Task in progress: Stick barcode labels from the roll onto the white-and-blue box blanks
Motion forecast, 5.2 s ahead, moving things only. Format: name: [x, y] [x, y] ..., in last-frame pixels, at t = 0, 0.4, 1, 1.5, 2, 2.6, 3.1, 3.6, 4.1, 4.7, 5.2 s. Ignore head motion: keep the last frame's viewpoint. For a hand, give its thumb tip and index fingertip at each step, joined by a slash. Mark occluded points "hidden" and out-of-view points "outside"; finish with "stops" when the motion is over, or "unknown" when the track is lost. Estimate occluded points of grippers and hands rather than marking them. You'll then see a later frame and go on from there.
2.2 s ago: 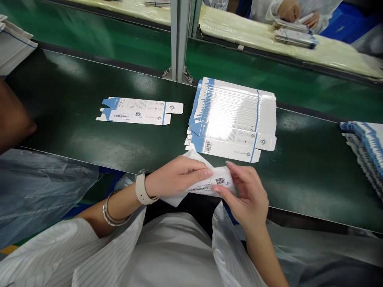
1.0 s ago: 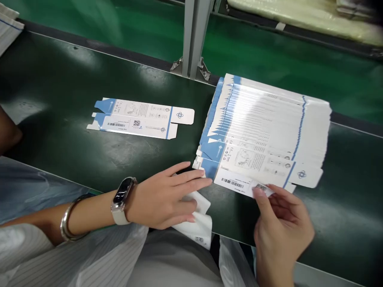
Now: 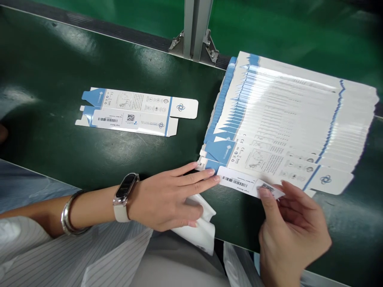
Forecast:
white label backing strip: [199, 226] [200, 226] [201, 225] [204, 223] [204, 222] [196, 224] [198, 222] [195, 222] [194, 234] [186, 235] [182, 272]
white barcode label: [249, 183] [248, 183] [247, 183] [245, 180] [246, 180] [242, 180] [243, 178] [243, 178] [265, 161] [147, 137] [147, 137]
white-and-blue box blank: [272, 170] [272, 170] [272, 170] [272, 170] [272, 170] [272, 170] [272, 170] [262, 166] [322, 160] [165, 123] [165, 123]
white barcode label: hidden hidden hidden hidden hidden hidden hidden hidden hidden [207, 253] [219, 275]
left hand: [196, 223]/[195, 213] [198, 222]/[200, 211] [199, 219]/[202, 210] [198, 210]/[203, 205] [198, 207]/[203, 203] [200, 206]/[204, 203] [199, 204]/[205, 199] [201, 206]/[205, 199] [195, 210]/[197, 210] [214, 221]/[210, 213] [230, 265]/[201, 264]
right hand: [263, 188]/[287, 182] [264, 187]/[288, 181] [263, 185]/[287, 179] [258, 185]/[285, 176] [254, 186]/[293, 176] [210, 206]/[227, 179] [256, 203]/[289, 184] [280, 200]/[330, 193] outside [222, 249]/[236, 222] [225, 265]/[226, 271]

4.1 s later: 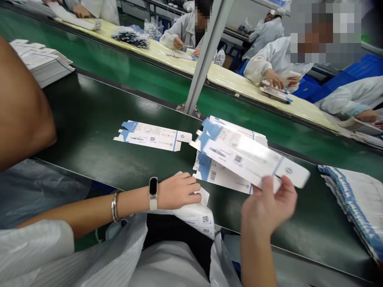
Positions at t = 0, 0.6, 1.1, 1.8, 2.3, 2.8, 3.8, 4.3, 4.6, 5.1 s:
white label backing strip: [194, 212] [191, 205] [192, 216] [193, 218] [193, 213] stops
white barcode label: [226, 156] [162, 150] stops
white-and-blue box blank: [248, 158] [172, 145] stops
white barcode label: hidden [205, 212] [212, 216] [227, 185] [223, 184] [222, 181] [223, 182] [222, 179] stops
left hand: [195, 193]/[195, 196] [208, 183]/[205, 187] [217, 196]/[203, 208] [197, 203]/[191, 200] [197, 202]/[192, 198] [198, 202]/[190, 199] stops
right hand: [265, 175]/[280, 172] [213, 212]/[219, 191] [216, 215]/[216, 206] [236, 185]/[243, 181] [231, 182]/[239, 178] [231, 182]/[238, 177] unknown

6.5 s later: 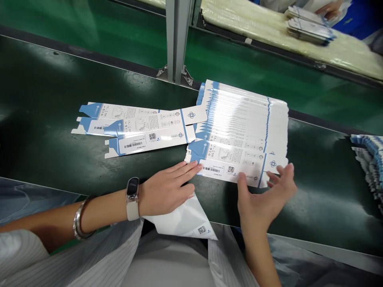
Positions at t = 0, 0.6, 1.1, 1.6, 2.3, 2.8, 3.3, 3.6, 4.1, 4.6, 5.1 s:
white label backing strip: [184, 219] [182, 220] [182, 220] [177, 224] [171, 212] [173, 215] [187, 223] [180, 225] [184, 216] stops
white barcode label: [219, 170] [219, 170] [219, 170] [262, 173] [141, 130] stops
white-and-blue box blank: [235, 161] [235, 161] [232, 163] [291, 171] [157, 122] stops
white barcode label: hidden hidden hidden hidden [195, 223] [208, 230] [289, 212] [229, 171] [222, 165] stops
left hand: [191, 195]/[188, 192] [191, 195]/[190, 189] [192, 196]/[187, 190] [192, 203]/[185, 196] [191, 185]/[184, 187] [192, 188]/[182, 191] [192, 195]/[180, 192] [190, 200]/[180, 198] [195, 196]/[199, 190] [193, 191]/[188, 191] [192, 191]/[188, 191]
right hand: [233, 174]/[283, 163] [235, 171]/[282, 166] [245, 172]/[286, 166] [317, 201]/outside [203, 221]/[205, 192] [207, 220]/[207, 217] [303, 225]/[327, 219] [240, 174]/[248, 173] [233, 168]/[242, 167] [232, 167]/[241, 167] [233, 165]/[241, 167]

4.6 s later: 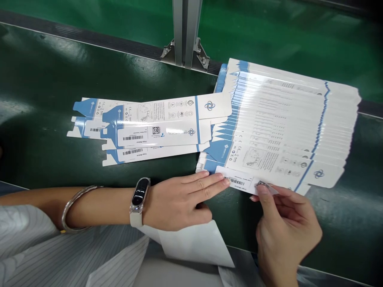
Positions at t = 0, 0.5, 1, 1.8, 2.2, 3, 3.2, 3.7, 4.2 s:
white label backing strip: [194, 243] [195, 243] [196, 242] [182, 238] [189, 235] [184, 222] [182, 212] [182, 203] [191, 224]
white barcode label: [245, 182] [245, 181] [244, 180] [243, 178] [243, 178] [216, 132] [87, 123] stops
white-and-blue box blank: [267, 167] [267, 167] [267, 167] [267, 167] [267, 167] [250, 123] [102, 109] stops
white barcode label: hidden hidden hidden hidden hidden hidden [218, 237] [212, 227] [362, 260]
left hand: [206, 210]/[200, 211] [205, 210]/[199, 209] [204, 207]/[197, 208] [207, 211]/[209, 203] [208, 209]/[202, 199] [206, 200]/[198, 190] [205, 186]/[199, 179] [201, 171]/[195, 168] [201, 188]/[195, 188]
right hand: [259, 186]/[271, 185] [261, 184]/[272, 185] [259, 184]/[269, 183] [200, 221]/[227, 182] [258, 195]/[288, 177] [299, 178]/[333, 157] [229, 214]/[235, 187] [232, 228]/[233, 226] [369, 278]/[382, 269]

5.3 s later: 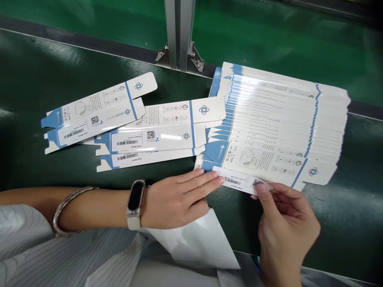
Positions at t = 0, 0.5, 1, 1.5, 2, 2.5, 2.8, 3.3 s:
white label backing strip: [194, 241] [197, 241] [196, 240] [195, 238] [187, 235] [187, 235] [188, 233] [190, 228]
white barcode label: [242, 181] [242, 180] [241, 178] [238, 178] [238, 177] [238, 176] [238, 176] [249, 177]
white-and-blue box blank: [262, 165] [262, 165] [262, 165] [262, 165] [262, 165] [262, 165] [257, 163] [284, 174]
left hand: [203, 204]/[200, 202] [201, 202]/[199, 202] [200, 201]/[196, 202] [200, 198]/[197, 199] [201, 197]/[201, 194] [200, 195]/[201, 192] [200, 195]/[201, 193] [204, 196]/[200, 190]
right hand: [258, 186]/[268, 184] [259, 184]/[268, 182] [257, 183]/[268, 180] [253, 182]/[261, 179] [225, 178]/[309, 175] [240, 190]/[271, 171] [251, 187]/[299, 170] [334, 213]/[374, 209]

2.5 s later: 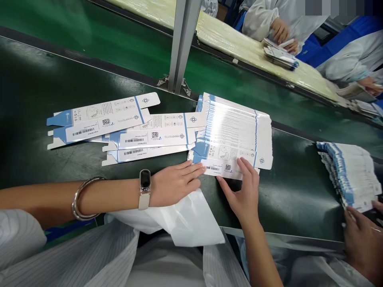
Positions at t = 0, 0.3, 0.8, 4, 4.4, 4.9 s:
white label backing strip: [183, 221] [183, 219] [184, 216] [168, 209] [182, 197] [189, 195]
white barcode label: [218, 168] [218, 168] [226, 169] hidden hidden hidden
white-and-blue box blank: [230, 159] [230, 159] [248, 166] hidden hidden hidden
white barcode label: hidden hidden hidden [210, 246] [217, 231] [227, 230]
left hand: [192, 185]/[192, 185] [192, 185]/[192, 185] [195, 185]/[191, 183] [191, 177]/[189, 169] [192, 157]/[185, 159] [190, 156]/[184, 157]
right hand: [221, 179]/[238, 160] [228, 176]/[253, 160] [274, 183]/[292, 179] [211, 194]/[210, 163] [221, 229]/[223, 193] [240, 224]/[245, 226]

